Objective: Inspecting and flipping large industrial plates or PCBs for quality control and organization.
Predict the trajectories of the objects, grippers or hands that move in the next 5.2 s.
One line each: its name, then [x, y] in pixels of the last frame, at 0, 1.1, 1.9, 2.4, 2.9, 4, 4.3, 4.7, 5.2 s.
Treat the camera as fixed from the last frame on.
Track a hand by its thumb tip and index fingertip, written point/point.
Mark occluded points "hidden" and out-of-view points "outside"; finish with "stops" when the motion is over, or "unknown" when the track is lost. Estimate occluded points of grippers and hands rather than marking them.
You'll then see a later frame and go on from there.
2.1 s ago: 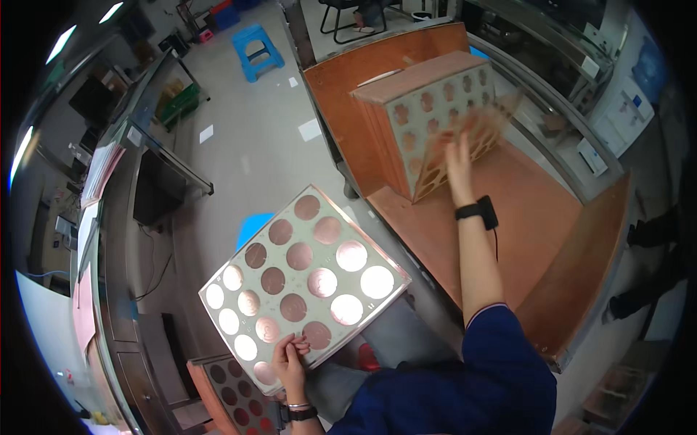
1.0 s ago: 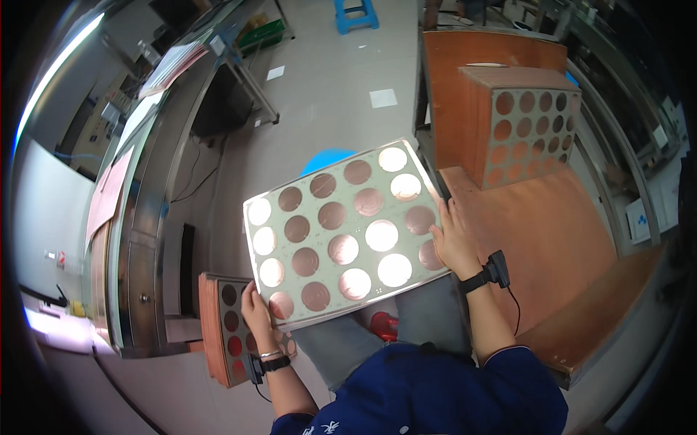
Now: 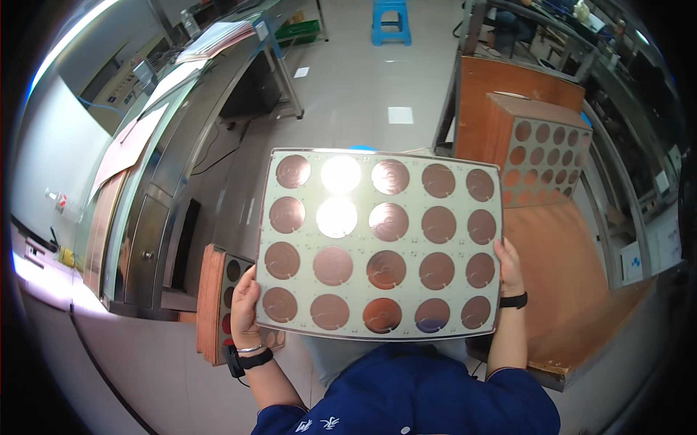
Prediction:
green circuit board panel with copper circles: [383, 244] [365, 231] [371, 230] [391, 228] [412, 272] [394, 228] [391, 220] [400, 231] [395, 180]
left hand: [257, 282]/[262, 262] [295, 265]/[300, 251] [300, 269]/[306, 254] [297, 264]/[310, 252] [283, 255]/[280, 245] [295, 254]/[298, 235] [295, 257]/[296, 238] [303, 262]/[303, 242] [272, 284]/[292, 263]
right hand: [496, 242]/[486, 231] [493, 250]/[483, 243] [480, 252]/[467, 257] [488, 223]/[477, 221] [554, 192]/[545, 184] [496, 206]/[491, 190] [496, 211]/[493, 198] [496, 211]/[481, 199] [490, 212]/[477, 197]

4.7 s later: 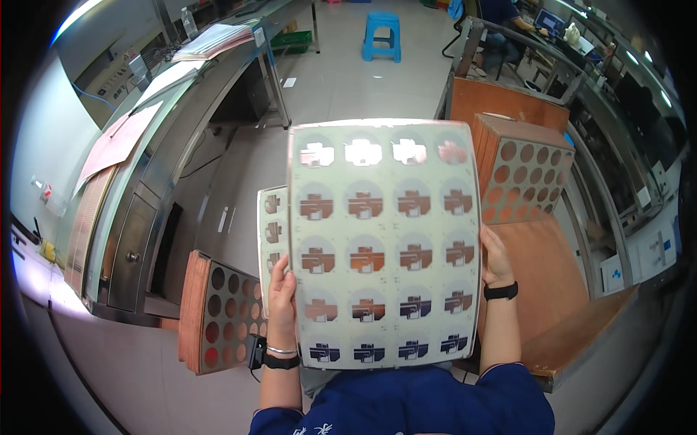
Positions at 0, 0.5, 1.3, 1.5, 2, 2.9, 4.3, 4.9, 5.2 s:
green circuit board panel with copper circles: [387, 246] [385, 195] [351, 253] [346, 255] [379, 285] [385, 266] [549, 227] [542, 238] [538, 197]
left hand: [290, 273]/[290, 253] [258, 294]/[280, 274] [238, 299]/[243, 290] [232, 301]/[238, 294] [237, 292]/[236, 279] [269, 299]/[275, 284] [329, 282]/[335, 274] [315, 286]/[321, 281] [312, 287]/[319, 281]
right hand: [481, 228]/[466, 216] [475, 228]/[462, 215] [486, 246]/[476, 233] [484, 250]/[474, 240] [500, 237]/[496, 224] [498, 255]/[486, 242] [568, 272]/[571, 263] [560, 247]/[562, 243] [532, 196]/[534, 194]

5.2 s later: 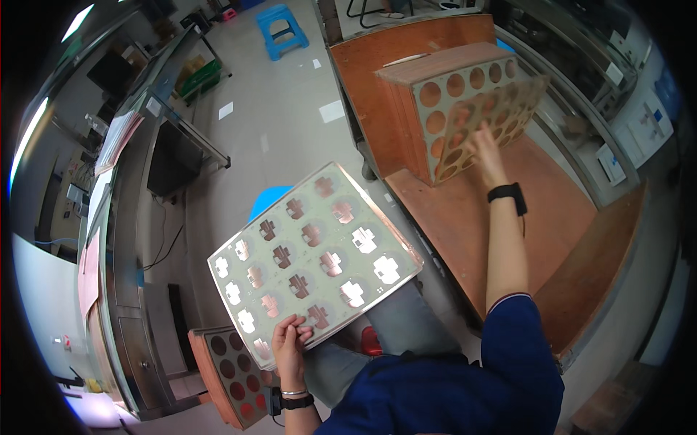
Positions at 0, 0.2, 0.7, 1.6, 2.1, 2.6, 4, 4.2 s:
green circuit board panel with copper circles: [490, 127] [466, 118] stops
green circuit board panel with copper circles: [308, 261] [308, 261] [295, 270] [297, 281] [266, 255] [298, 285] [298, 276] [281, 276]
left hand: [289, 326]/[293, 317] [276, 332]/[279, 324] [252, 346]/[257, 340] [229, 364]/[226, 348] [258, 345]/[252, 323] [264, 333]/[267, 320] [268, 343]/[269, 322] [228, 338]/[225, 326]
right hand: [480, 132]/[485, 125] [425, 170]/[427, 160] [381, 233]/[377, 214] [430, 205]/[414, 197] [411, 254]/[398, 236] [429, 251]/[414, 247] [407, 241]/[393, 243] [411, 237]/[394, 234]

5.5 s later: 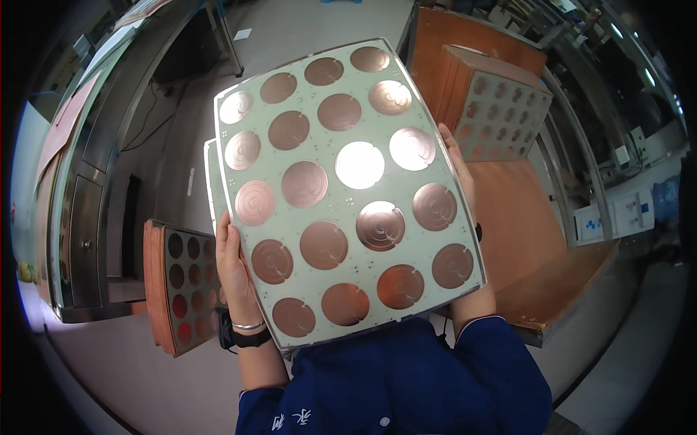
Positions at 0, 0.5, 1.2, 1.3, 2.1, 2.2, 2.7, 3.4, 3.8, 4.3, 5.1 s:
green circuit board panel with copper circles: [340, 194] [331, 181] [339, 174] [347, 179] [313, 143] [313, 157] [326, 194] [356, 203] [359, 201] [372, 191] [529, 148]
left hand: [228, 228]/[231, 210] [229, 236]/[229, 216] [235, 242]/[234, 220] [238, 237]/[239, 213] [226, 249]/[229, 231] [217, 255]/[220, 239] [204, 265]/[209, 257] [218, 249]/[213, 235] [219, 251]/[219, 233] [244, 240]/[254, 222] [291, 226]/[298, 215]
right hand: [453, 148]/[437, 129] [456, 151]/[434, 134] [460, 151]/[440, 141] [450, 150]/[430, 143] [498, 151]/[483, 133] [504, 152]/[489, 135] [479, 163]/[468, 159] [491, 155]/[481, 134] [489, 159]/[471, 137] [444, 195]/[438, 178] [553, 205]/[558, 191]

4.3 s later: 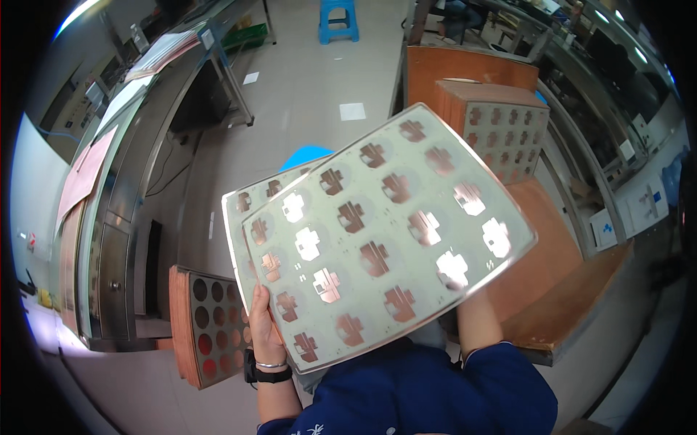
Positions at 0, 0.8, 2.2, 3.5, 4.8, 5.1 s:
green circuit board panel with copper circles: [376, 235] [521, 174] [494, 141] stops
green circuit board panel with copper circles: [248, 202] [248, 202] [318, 225] [316, 239] [283, 242] [281, 240]
left hand: [261, 288]/[269, 271] [302, 274]/[309, 264] [237, 297]/[238, 290] [197, 306]/[210, 280] [238, 300]/[249, 279] [236, 304]/[245, 282]
right hand: [445, 231]/[439, 214] [553, 224]/[558, 209] [413, 217]/[412, 198] [456, 205]/[438, 202] [443, 233]/[436, 243] [440, 247]/[440, 258]

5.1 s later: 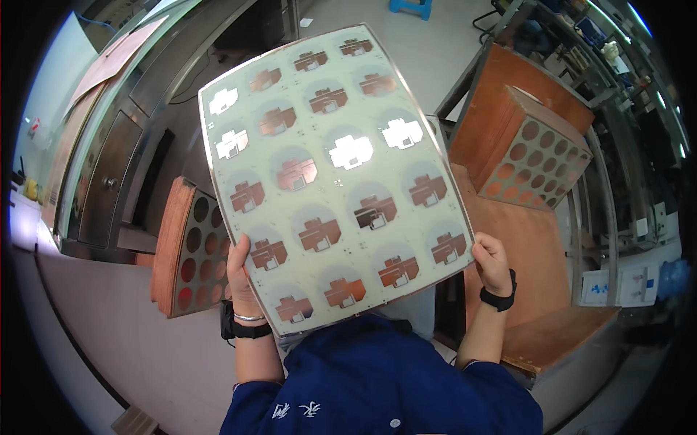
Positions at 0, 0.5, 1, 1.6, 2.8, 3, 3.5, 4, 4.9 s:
green circuit board panel with copper circles: [331, 179] [355, 179] [363, 170] [384, 149] [380, 196] [378, 198] [376, 124] [377, 157] [400, 235]
left hand: [245, 235]/[262, 213] [259, 256]/[279, 231] [234, 203]/[245, 198] [228, 199]/[224, 182] [252, 201]/[260, 183] [253, 202]/[262, 185] [263, 235]/[284, 208] [246, 227]/[249, 209] [240, 225]/[238, 215]
right hand: [474, 245]/[468, 256] [483, 193]/[465, 192] [487, 201]/[471, 198] [523, 186]/[526, 175] [493, 181]/[481, 161] [483, 186]/[459, 175] [461, 203]/[459, 172] [531, 214]/[528, 190] [538, 192]/[521, 172]

